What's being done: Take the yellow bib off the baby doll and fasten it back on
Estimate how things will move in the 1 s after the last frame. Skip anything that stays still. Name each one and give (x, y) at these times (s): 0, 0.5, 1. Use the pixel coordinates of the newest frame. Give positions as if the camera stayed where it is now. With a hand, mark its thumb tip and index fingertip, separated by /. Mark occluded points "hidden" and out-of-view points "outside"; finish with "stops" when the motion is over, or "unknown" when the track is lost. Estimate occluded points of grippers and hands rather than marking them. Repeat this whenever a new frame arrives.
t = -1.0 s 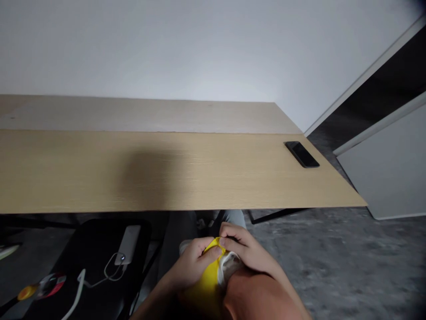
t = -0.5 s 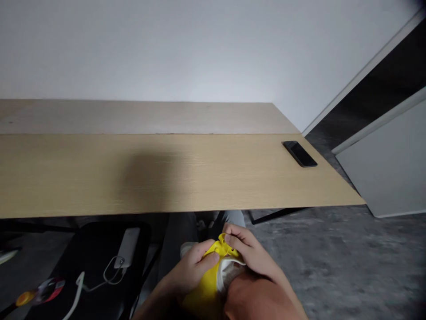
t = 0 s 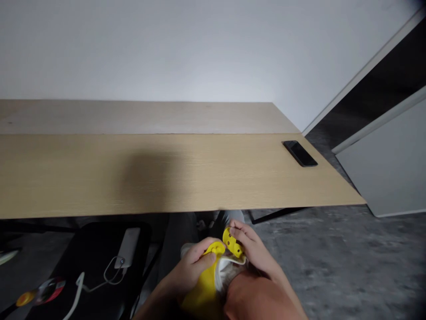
baby doll: (245, 289) (241, 278) (236, 268)
left hand: (218, 254)/(224, 255) (208, 258)/(206, 260) (198, 276)/(209, 248)
right hand: (227, 229)/(231, 238) (246, 221)/(245, 229) (246, 253)/(237, 236)

